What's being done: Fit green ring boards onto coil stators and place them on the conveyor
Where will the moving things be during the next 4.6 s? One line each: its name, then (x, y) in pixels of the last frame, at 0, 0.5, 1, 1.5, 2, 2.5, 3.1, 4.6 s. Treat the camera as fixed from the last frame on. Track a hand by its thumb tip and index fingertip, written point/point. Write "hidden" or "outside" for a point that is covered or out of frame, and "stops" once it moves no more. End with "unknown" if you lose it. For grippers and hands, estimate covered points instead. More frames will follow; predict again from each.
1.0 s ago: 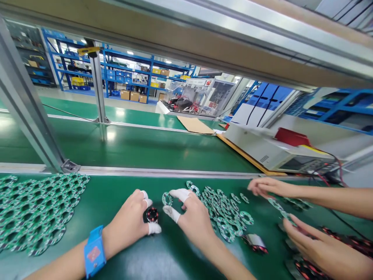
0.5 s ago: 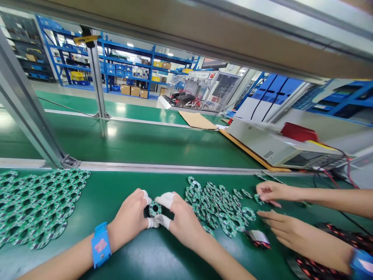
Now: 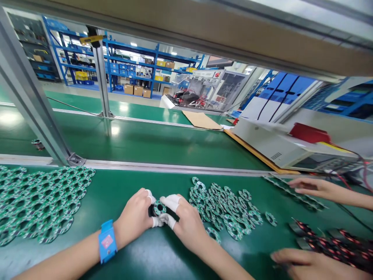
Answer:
black copper-wound coil stator: (156, 212) (157, 210) (156, 210) (162, 211) (160, 213) (121, 148) (8, 143) (8, 143)
green ring circuit board: (160, 208) (161, 207) (160, 207) (162, 207) (160, 209) (121, 146) (7, 139) (7, 139)
black copper-wound coil stator: hidden hidden hidden hidden hidden (179, 269) (160, 222) (158, 213)
left hand: (162, 219)/(154, 211) (163, 216)/(155, 211) (158, 218)/(155, 210) (154, 216)/(156, 224) (156, 221)/(161, 219) (129, 150)/(126, 143) (158, 234)/(173, 223) (159, 195)/(159, 206)
right hand: (166, 214)/(159, 200) (165, 213)/(159, 200) (164, 214)/(156, 204) (167, 217)/(157, 201) (181, 228)/(174, 215) outside/(178, 268) (172, 236)/(158, 226) (165, 199)/(162, 190)

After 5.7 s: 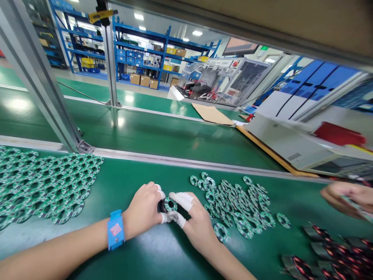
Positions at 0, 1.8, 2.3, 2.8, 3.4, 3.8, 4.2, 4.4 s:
black copper-wound coil stator: (166, 207) (164, 184) (96, 135) stops
green ring circuit board: (170, 204) (166, 183) (95, 131) stops
black copper-wound coil stator: hidden hidden hidden (165, 232) (173, 211) stops
left hand: (171, 214)/(162, 206) (165, 181)/(163, 176) (153, 164)/(151, 145) (156, 203)/(171, 198) (166, 224)/(178, 189) (163, 216)/(179, 213) (163, 216)/(181, 213) (161, 217)/(183, 209)

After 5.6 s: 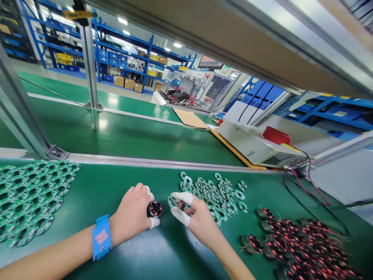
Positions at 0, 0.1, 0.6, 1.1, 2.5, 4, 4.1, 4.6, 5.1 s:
black copper-wound coil stator: (154, 209) (155, 208) (153, 207) (155, 206) (167, 211) outside stops
green ring circuit board: (173, 202) (167, 202) (158, 205) (159, 203) (168, 207) outside stops
black copper-wound coil stator: hidden hidden hidden hidden hidden outside (178, 242) (161, 222) (159, 212)
left hand: (157, 220)/(152, 208) (157, 219)/(151, 209) (157, 220)/(150, 209) (157, 214)/(150, 210) (150, 224)/(154, 226) (142, 202)/(152, 187) (146, 222)/(161, 204) (154, 229)/(159, 220) (144, 218)/(154, 204)
right hand: (171, 205)/(169, 196) (166, 208)/(162, 198) (159, 213)/(156, 198) (159, 214)/(157, 198) (164, 217)/(156, 201) (166, 272)/(151, 254) (168, 246)/(154, 227) (158, 232)/(154, 232) (189, 176)/(188, 177)

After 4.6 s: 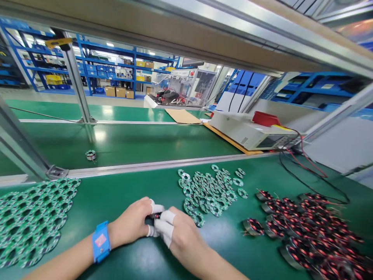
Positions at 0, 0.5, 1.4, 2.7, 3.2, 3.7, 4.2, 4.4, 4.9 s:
black copper-wound coil stator: (154, 219) (153, 210) (145, 210) (154, 209) (153, 212) (108, 155) (97, 157) stops
green ring circuit board: hidden hidden (154, 202) (154, 205) (153, 209) (108, 152) (96, 153) stops
black copper-wound coil stator: hidden hidden hidden hidden hidden hidden (148, 246) (156, 218) (146, 214)
left hand: (156, 230)/(161, 221) (146, 221)/(154, 206) (160, 223)/(153, 209) (150, 218)/(156, 223) (155, 223)/(159, 219) (113, 154)/(109, 149) (139, 214)/(152, 205) (145, 228)/(161, 201) (150, 224)/(154, 215)
right hand: (159, 231)/(156, 233) (185, 173)/(184, 175) (162, 207)/(162, 196) (159, 219)/(153, 201) (167, 223)/(160, 221) unknown

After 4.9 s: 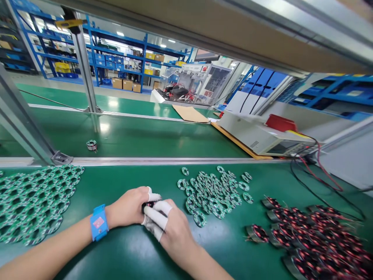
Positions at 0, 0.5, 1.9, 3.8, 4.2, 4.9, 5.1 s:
black copper-wound coil stator: (148, 208) (152, 205) (149, 205) (115, 145) (90, 144) stops
green ring circuit board: hidden hidden (154, 204) hidden (89, 140) stops
left hand: (152, 218)/(156, 209) (156, 226)/(153, 209) (152, 211)/(147, 208) (124, 147)/(125, 147) (159, 228)/(170, 208) (154, 218)/(162, 215) (155, 216)/(161, 213)
right hand: (151, 219)/(146, 212) (184, 177)/(171, 171) (158, 212)/(154, 197) unknown

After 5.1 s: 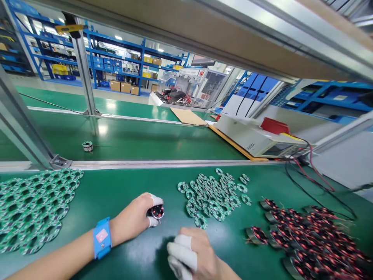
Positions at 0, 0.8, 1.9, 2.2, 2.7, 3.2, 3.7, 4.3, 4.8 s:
black copper-wound coil stator: (157, 211) (167, 218) (156, 210) (154, 208) (156, 208) (156, 208) (157, 207) (154, 209) (153, 208)
green ring circuit board: hidden hidden hidden hidden (180, 186) (163, 185) (170, 196) (159, 207) (158, 205)
green ring circuit board: hidden hidden hidden hidden hidden (150, 188) (141, 185) stops
left hand: (156, 220)/(161, 216) (156, 213)/(161, 219) (152, 218)/(163, 212) (155, 219)/(161, 207) (148, 195)/(157, 186) (156, 186)/(156, 196) (162, 217)/(153, 208) (160, 214)/(151, 212) (153, 214)/(150, 211)
right hand: (171, 250)/(170, 258) (164, 214)/(170, 228) (161, 225)/(160, 222) (160, 252)/(154, 249) (184, 186)/(178, 182) (162, 192)/(160, 177) (167, 201)/(167, 194) (161, 213)/(157, 199) (158, 214)/(154, 200)

